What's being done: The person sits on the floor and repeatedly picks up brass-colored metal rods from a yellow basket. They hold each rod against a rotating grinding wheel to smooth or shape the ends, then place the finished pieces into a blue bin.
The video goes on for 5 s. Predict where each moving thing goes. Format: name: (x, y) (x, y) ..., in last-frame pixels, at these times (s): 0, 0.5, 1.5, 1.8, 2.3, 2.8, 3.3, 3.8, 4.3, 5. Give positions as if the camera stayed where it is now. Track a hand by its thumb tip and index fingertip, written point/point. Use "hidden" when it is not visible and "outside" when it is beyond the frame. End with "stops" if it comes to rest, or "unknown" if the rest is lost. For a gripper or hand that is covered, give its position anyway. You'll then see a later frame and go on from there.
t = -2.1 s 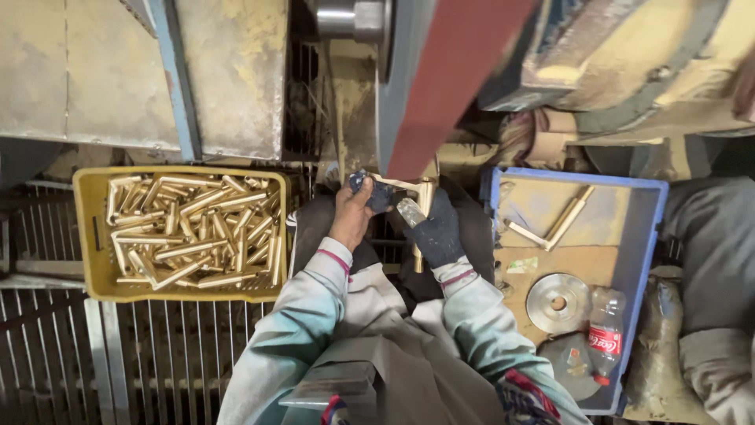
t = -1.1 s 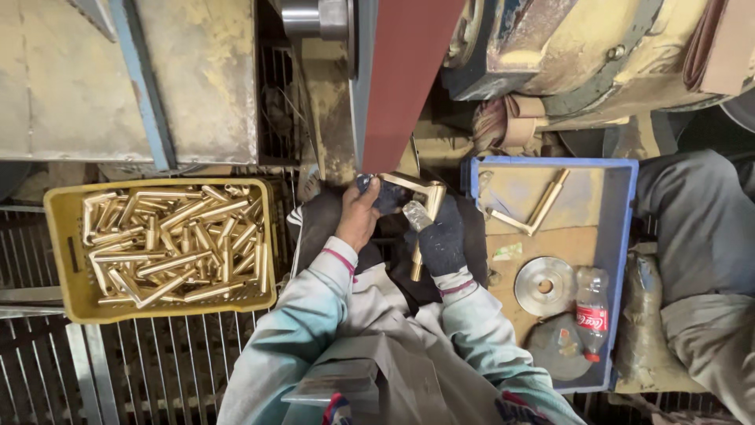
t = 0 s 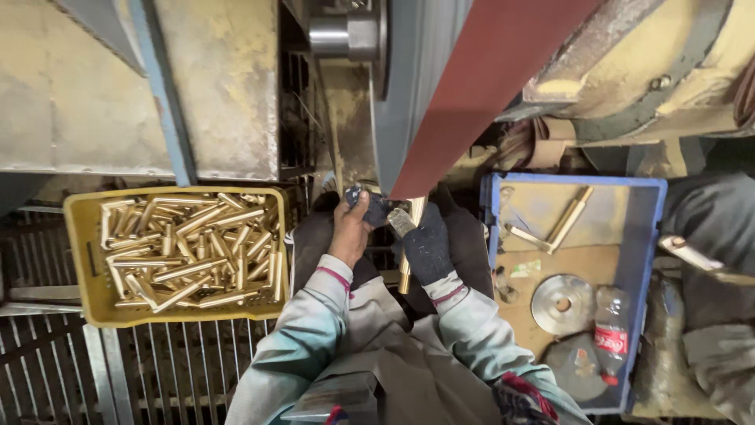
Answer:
L-shaped brass rod: (414, 213) (466, 218) (475, 330) (474, 330) (490, 363) (473, 344) (468, 333) (474, 322) (435, 305) (329, 284)
left hand: (368, 182)/(376, 183) (412, 192)/(417, 179) (401, 388)/(400, 313) (406, 391)/(403, 315) (407, 417)/(407, 339) (411, 406)/(401, 340) (401, 393)/(395, 331) (395, 325)/(386, 274) (407, 319)/(390, 269) (402, 297)/(374, 264)
right hand: (396, 214)/(405, 215) (448, 232)/(455, 219) (485, 320)/(502, 282) (495, 309)/(485, 266) (501, 329)/(539, 307) (508, 316)/(480, 279) (480, 296)/(488, 274) (490, 318)/(510, 286) (438, 316)/(465, 284) (347, 322)/(352, 274)

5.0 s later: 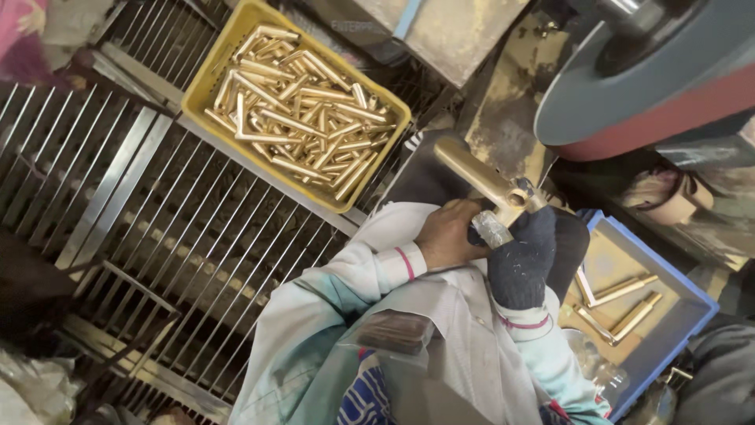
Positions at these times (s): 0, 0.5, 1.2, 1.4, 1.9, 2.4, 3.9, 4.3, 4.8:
L-shaped brass rod: (486, 183) (380, 137) (346, 173) (364, 148) (383, 139) (365, 146) hidden hidden hidden
left hand: (489, 251)/(481, 212) (404, 167)/(405, 162) (360, 186)/(354, 184) (375, 166)/(372, 163) (395, 150)/(387, 139) (351, 141)/(347, 126) (424, 164)/(426, 143) (427, 167)/(427, 140) (429, 166)/(430, 138)
right hand: (481, 221)/(515, 185) (473, 215)/(483, 190) (471, 211)/(475, 196) (472, 211)/(476, 196) (467, 211)/(469, 199) (462, 208)/(465, 194) (579, 256)/(597, 250) (595, 300)/(618, 289) (617, 297)/(620, 285)

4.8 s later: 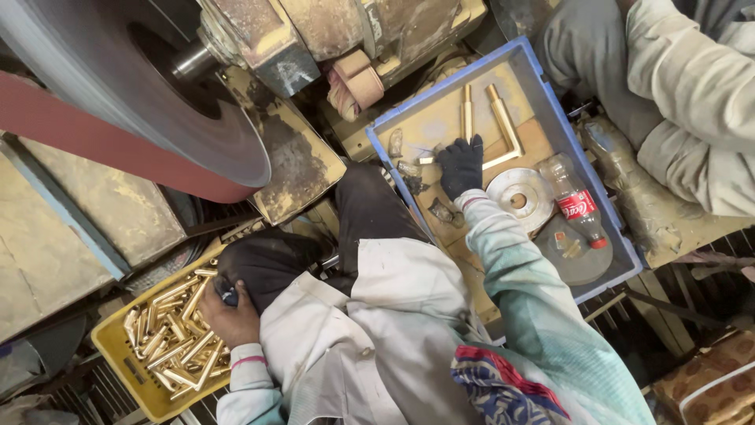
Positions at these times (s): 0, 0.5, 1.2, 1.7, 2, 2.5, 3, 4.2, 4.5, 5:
L-shaped brass rod: (467, 128) (463, 171) (313, 279) (301, 245) (302, 235) (314, 251) (311, 249) (310, 258) (295, 230) (294, 252)
left hand: (240, 278)/(211, 273) (281, 273)/(275, 262) (290, 286)/(290, 265) (271, 246)/(278, 235) (267, 234)/(274, 225) (283, 249)/(289, 244) (279, 244)/(285, 241) (279, 251)/(283, 249) (261, 229)/(266, 225) (260, 259)/(262, 242)
right hand: (437, 154)/(427, 143) (462, 161)/(456, 151) (303, 292)/(288, 279) (278, 239)/(276, 231) (283, 221)/(279, 209) (286, 231)/(286, 218) (279, 218)/(280, 217) (281, 231)/(273, 215) (279, 219)/(271, 207) (281, 277)/(262, 246)

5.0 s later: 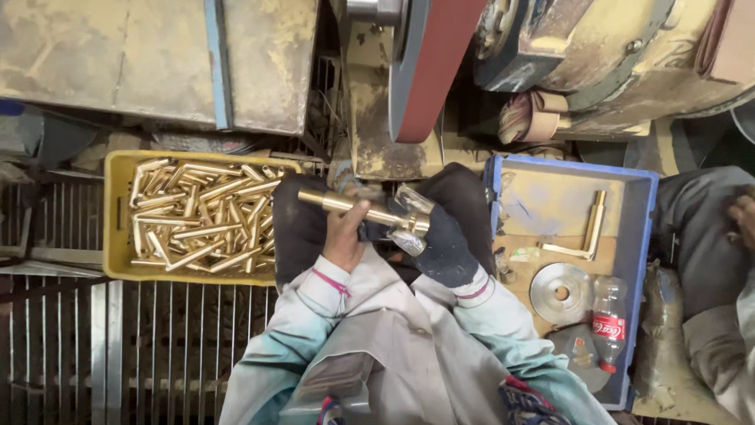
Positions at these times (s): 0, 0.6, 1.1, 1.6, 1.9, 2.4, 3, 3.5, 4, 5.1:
L-shaped brass rod: (380, 216) (364, 246) (377, 258) (382, 222) (378, 227) (378, 208) (377, 186) (376, 178) (374, 163) (379, 305)
left hand: (365, 203)/(368, 190) (358, 240)/(361, 220) (367, 258)/(372, 242) (374, 222)/(376, 207) (369, 223)/(372, 214) (370, 202)/(372, 198) (370, 176)/(371, 176) (368, 163)/(370, 165) (367, 148)/(370, 151) (374, 316)/(371, 282)
right hand: (397, 232)/(402, 197) (395, 260)/(401, 225) (415, 230)/(411, 206) (413, 202)/(407, 182) (408, 204)/(408, 185) (399, 201)/(399, 186) (400, 185)/(398, 165) (391, 179)/(393, 177) (407, 136)/(399, 145) (431, 275)/(401, 242)

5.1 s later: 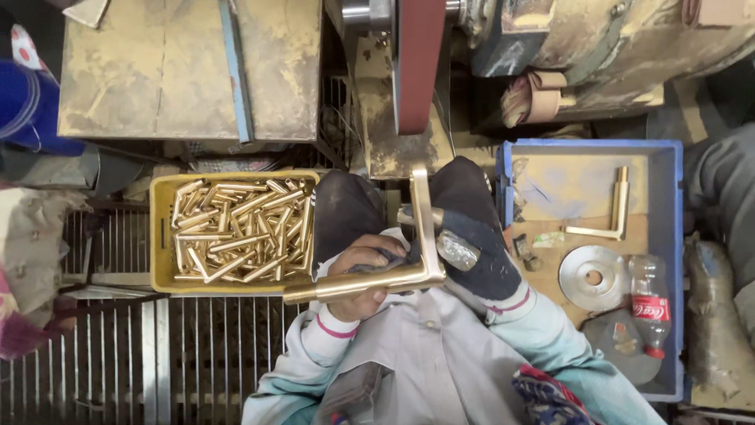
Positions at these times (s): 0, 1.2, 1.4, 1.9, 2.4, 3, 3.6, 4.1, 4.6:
L-shaped brass rod: (392, 279) (387, 195) (385, 181) (386, 167) (388, 150) (415, 226) (449, 201) (408, 212) (418, 186)
left hand: (388, 290)/(383, 259) (378, 183)/(382, 182) (378, 169)/(379, 169) (379, 154)/(380, 155) (376, 134)/(382, 137) (424, 241)/(408, 220) (334, 231)/(310, 211) (378, 234)/(366, 196) (401, 217)/(384, 184)
right hand: (437, 244)/(409, 219) (413, 198)/(411, 178) (412, 185)/(412, 169) (421, 147)/(405, 149) (402, 146)/(401, 152) (404, 232)/(389, 225) (442, 199)/(432, 183) (418, 226)/(424, 189) (420, 196)/(419, 170)

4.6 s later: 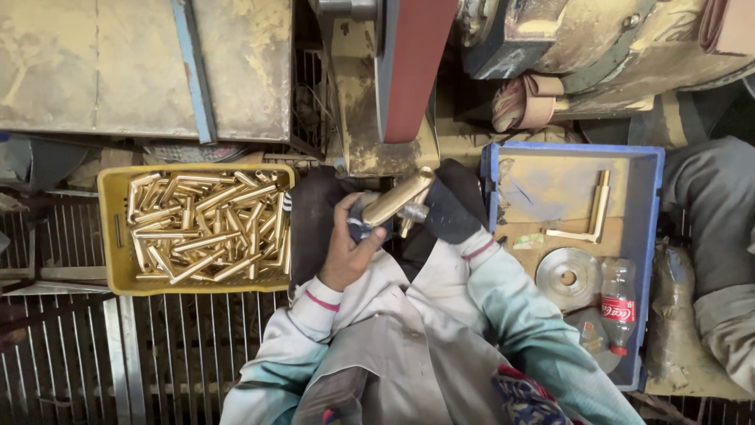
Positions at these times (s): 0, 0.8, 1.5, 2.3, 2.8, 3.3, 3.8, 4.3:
L-shaped brass rod: (401, 196) (399, 172) (408, 173) (410, 179) (431, 186) (410, 237) (399, 235) (405, 168)
left hand: (383, 232)/(364, 195) (394, 195)/(369, 168) (355, 164)/(349, 156) (348, 128)/(361, 131) (353, 155)/(376, 154) (329, 228)/(316, 204) (359, 263)/(342, 214) (355, 164)/(353, 152)
right hand: (403, 206)/(402, 177) (396, 179)/(390, 157) (395, 183)/(399, 159) (392, 187)/(409, 173) (412, 216)/(420, 182) (430, 237)/(433, 203) (425, 237)/(422, 206) (407, 190)/(410, 165)

